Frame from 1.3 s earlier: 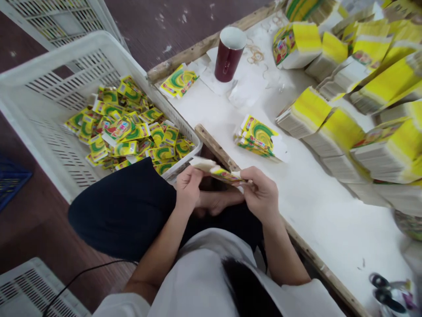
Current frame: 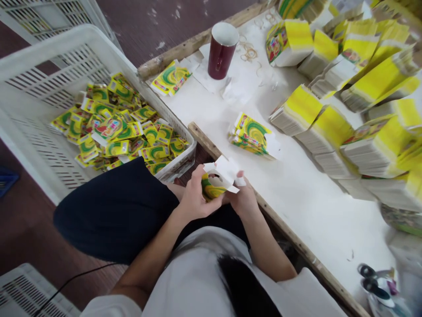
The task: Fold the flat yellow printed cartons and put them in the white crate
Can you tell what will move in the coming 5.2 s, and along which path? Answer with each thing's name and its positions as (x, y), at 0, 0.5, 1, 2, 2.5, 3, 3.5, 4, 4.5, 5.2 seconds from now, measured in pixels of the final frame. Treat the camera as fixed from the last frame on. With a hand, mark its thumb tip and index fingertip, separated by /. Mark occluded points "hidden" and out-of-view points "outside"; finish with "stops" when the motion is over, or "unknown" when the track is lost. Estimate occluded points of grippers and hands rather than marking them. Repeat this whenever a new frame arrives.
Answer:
yellow printed carton: (220, 180) (222, 181) (222, 175) (214, 177) (212, 173) (142, 139) (142, 139) (142, 139) (142, 139) hidden
yellow printed carton: (255, 134) (255, 134) (255, 134) (255, 134) (255, 134) (250, 131) (256, 130) (178, 163) (167, 166) (262, 165)
left hand: (220, 195)/(209, 167) (221, 199)/(220, 176) (216, 189)/(215, 169) (216, 190)/(209, 164) (215, 185)/(203, 161) (184, 156)/(157, 146) (186, 155)/(178, 149) (156, 171)/(189, 147) (144, 154)/(173, 157) (222, 65)/(206, 65)
right hand: (237, 172)/(214, 167) (220, 181)/(208, 166) (229, 179)/(233, 156) (226, 187)/(218, 180) (220, 182)/(225, 155) (260, 147)/(264, 141) (261, 147)/(269, 143) (202, 181)/(203, 177) (182, 190)/(187, 176) (274, 184)/(269, 171)

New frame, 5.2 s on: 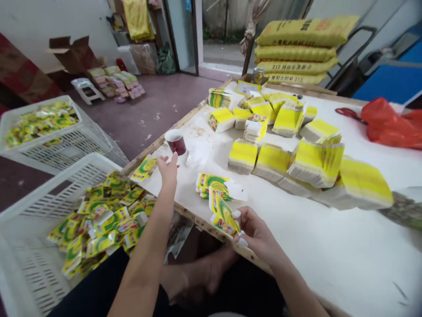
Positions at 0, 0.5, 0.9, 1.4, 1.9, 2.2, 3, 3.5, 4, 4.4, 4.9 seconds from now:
yellow printed carton: (225, 216) (215, 218) (213, 215) (233, 200) (252, 205) stops
dark red mug: (175, 143) (180, 141) (182, 130) (188, 125) (219, 135) (231, 135) (224, 137) (223, 138) (221, 139) stops
left hand: (177, 152)/(167, 154) (175, 145)/(177, 150) (171, 128)/(171, 139) (167, 120)/(165, 138) (209, 139)/(195, 151) (218, 140)/(197, 152) (203, 137)/(201, 153) (200, 139)/(203, 151) (198, 139)/(199, 151) (199, 139)/(202, 156) (201, 141)/(199, 157)
right hand: (233, 235)/(233, 220) (231, 239)/(231, 225) (231, 232)/(227, 221) (236, 201)/(239, 184) (239, 149)/(223, 149) (256, 156)/(232, 144) (241, 159)/(230, 151) (239, 159)/(229, 152) (238, 160)/(227, 153) (238, 162)/(227, 154) (242, 162)/(225, 154)

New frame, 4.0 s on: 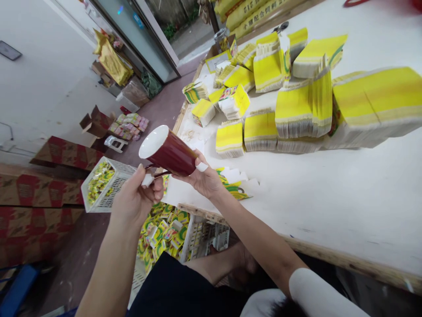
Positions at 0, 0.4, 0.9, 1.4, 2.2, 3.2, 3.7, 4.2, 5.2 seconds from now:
yellow printed carton: (239, 190) (239, 190) (239, 190) (239, 190) (239, 190) (239, 190) (239, 190) (239, 190) (230, 196)
dark red mug: (168, 151) (169, 153) (168, 153) (162, 153) (162, 163) (169, 161) (170, 159) (170, 158) (169, 162)
left hand: (146, 164)/(152, 173) (148, 163)/(155, 175) (149, 165)/(155, 177) (143, 166)/(148, 174) (152, 172)/(154, 176) (165, 168)/(164, 170) unknown
right hand: (195, 160)/(194, 154) (195, 162)/(193, 155) (199, 160)/(192, 156) (221, 148)/(214, 140) (310, 39)/(296, 41) (254, 85)/(253, 74) (238, 224)/(228, 222) (247, 229)/(241, 227) (251, 198)/(248, 194)

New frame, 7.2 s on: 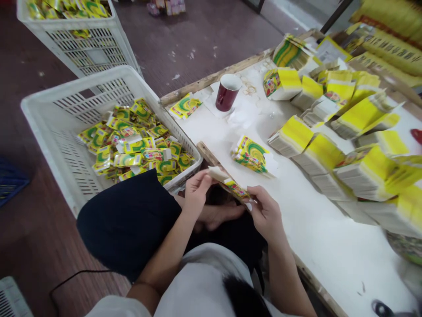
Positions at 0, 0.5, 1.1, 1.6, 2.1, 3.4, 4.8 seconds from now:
yellow printed carton: (230, 186) (233, 194) (236, 187) (252, 193) (242, 188) (235, 191) hidden
yellow printed carton: (255, 154) (255, 154) (255, 154) (255, 154) (255, 154) (255, 154) (212, 178)
left hand: (208, 176)/(213, 170) (236, 205)/(230, 178) (227, 191)/(226, 178) (231, 191)/(234, 184) (232, 197)/(228, 175) (233, 204)/(224, 178) (195, 187)/(219, 166)
right hand: (250, 199)/(242, 192) (246, 199)/(248, 188) (239, 189)/(234, 194) (244, 195)/(245, 197) (247, 196)/(240, 190) (242, 200)/(233, 191) (228, 194)/(235, 186)

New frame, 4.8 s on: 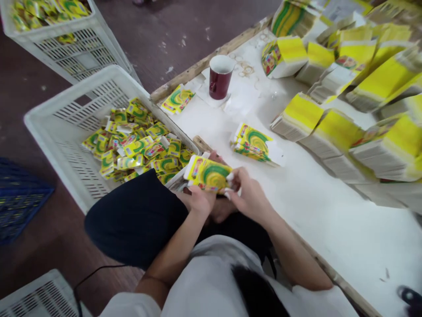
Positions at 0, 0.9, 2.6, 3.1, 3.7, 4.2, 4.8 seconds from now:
yellow printed carton: (210, 173) (218, 200) (229, 188) (225, 184) (193, 156) (172, 156) (172, 156)
yellow printed carton: (255, 143) (255, 143) (255, 143) (255, 143) (255, 143) (259, 142) (194, 187)
left hand: (188, 185)/(215, 160) (225, 211)/(217, 163) (233, 203)/(228, 175) (227, 195)/(223, 176) (200, 173)/(175, 155) (209, 170)/(206, 164) (181, 183)/(208, 179)
right hand: (229, 188)/(235, 179) (243, 197)/(235, 197) (226, 196)/(224, 172) (235, 192)/(227, 179) (246, 176)/(254, 153) (261, 156)/(273, 150) (205, 211)/(213, 201)

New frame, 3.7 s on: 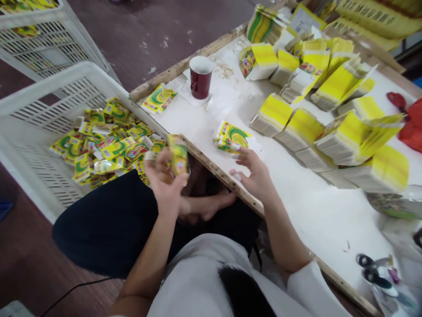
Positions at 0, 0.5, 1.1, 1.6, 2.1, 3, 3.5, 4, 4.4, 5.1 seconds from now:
yellow printed carton: (178, 156) (156, 157) stops
yellow printed carton: (235, 137) (239, 139) (177, 183) (202, 177) (206, 186) (209, 179) (215, 189) (215, 181) stops
left hand: (183, 170)/(157, 154) (193, 167)/(190, 162) (162, 179)/(192, 175) (194, 176)/(197, 170) (224, 200)/(210, 168) (223, 198)/(202, 164) (224, 200)/(216, 177) (214, 193)/(209, 171) (211, 191)/(206, 171) (215, 193)/(204, 169)
right hand: (228, 170)/(234, 148) (243, 152)/(252, 146) (190, 207)/(197, 197) (225, 181)/(221, 179) (224, 187)/(214, 191) (224, 174)/(201, 178) (214, 181)/(208, 169) (221, 185)/(221, 163) (226, 185)/(216, 178) (223, 197)/(217, 175)

